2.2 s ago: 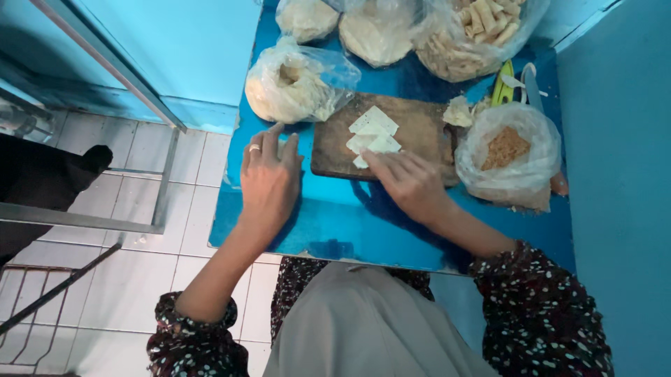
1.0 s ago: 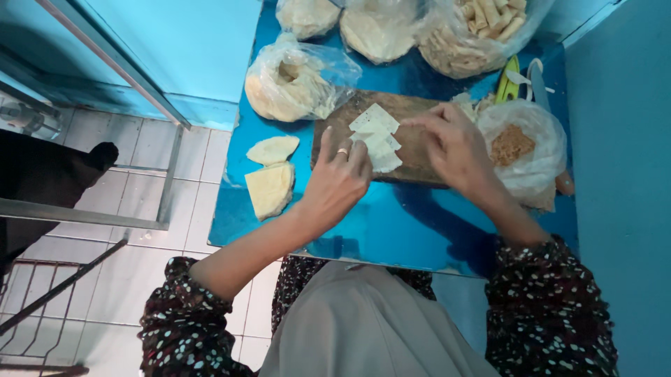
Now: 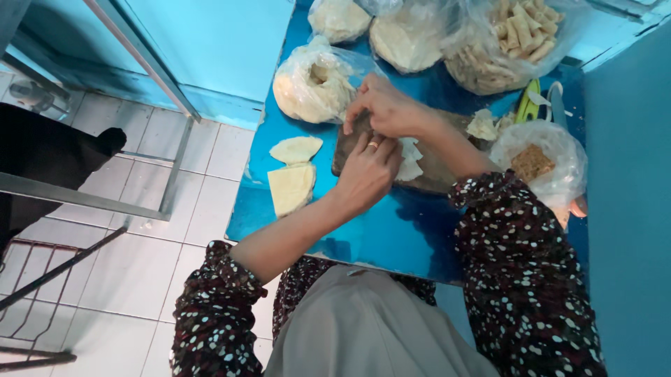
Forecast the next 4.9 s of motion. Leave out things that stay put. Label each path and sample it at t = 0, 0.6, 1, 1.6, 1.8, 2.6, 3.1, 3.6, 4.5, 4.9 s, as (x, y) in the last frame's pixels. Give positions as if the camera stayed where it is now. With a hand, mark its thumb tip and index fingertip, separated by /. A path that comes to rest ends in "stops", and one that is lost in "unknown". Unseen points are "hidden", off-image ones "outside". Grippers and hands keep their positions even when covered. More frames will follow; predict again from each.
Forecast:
left hand: (392, 165)/(396, 146) (390, 150)/(393, 136) (390, 152)/(390, 139) (392, 155)/(391, 138) (392, 156)/(390, 141) (394, 156)/(392, 142) (390, 160)/(392, 143) (393, 155)/(393, 140) (393, 156)/(390, 144) (384, 156)/(387, 136)
right hand: (365, 117)/(339, 125) (444, 133)/(409, 124) (415, 135)/(401, 116) (423, 153)/(411, 128) (429, 153)/(407, 131) (428, 121)/(397, 104) (376, 112)/(348, 119) (444, 132)/(416, 129) (420, 147)/(407, 127) (509, 120)/(511, 93)

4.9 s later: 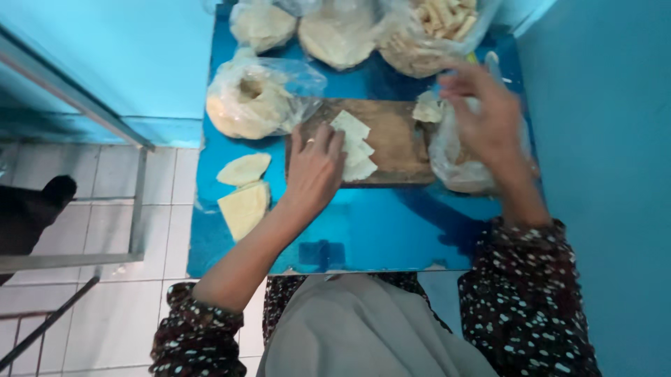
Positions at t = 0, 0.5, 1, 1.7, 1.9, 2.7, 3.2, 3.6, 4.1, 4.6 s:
left hand: (342, 155)/(340, 134) (336, 151)/(329, 146) (323, 162)/(312, 147) (322, 163)/(313, 148) (320, 163)/(312, 156) (332, 164)/(331, 157) (339, 165)/(340, 155) (338, 171)/(340, 163) (339, 172)/(342, 166) (338, 177)/(341, 167)
right hand: (451, 99)/(447, 73) (461, 147)/(458, 125) (419, 138)/(431, 107) (353, 179)/(341, 162) (356, 174)/(346, 156) (363, 166)/(367, 137) (367, 165)/(368, 136) (364, 161)/(376, 130) (365, 162)/(373, 130) (355, 161)/(359, 136)

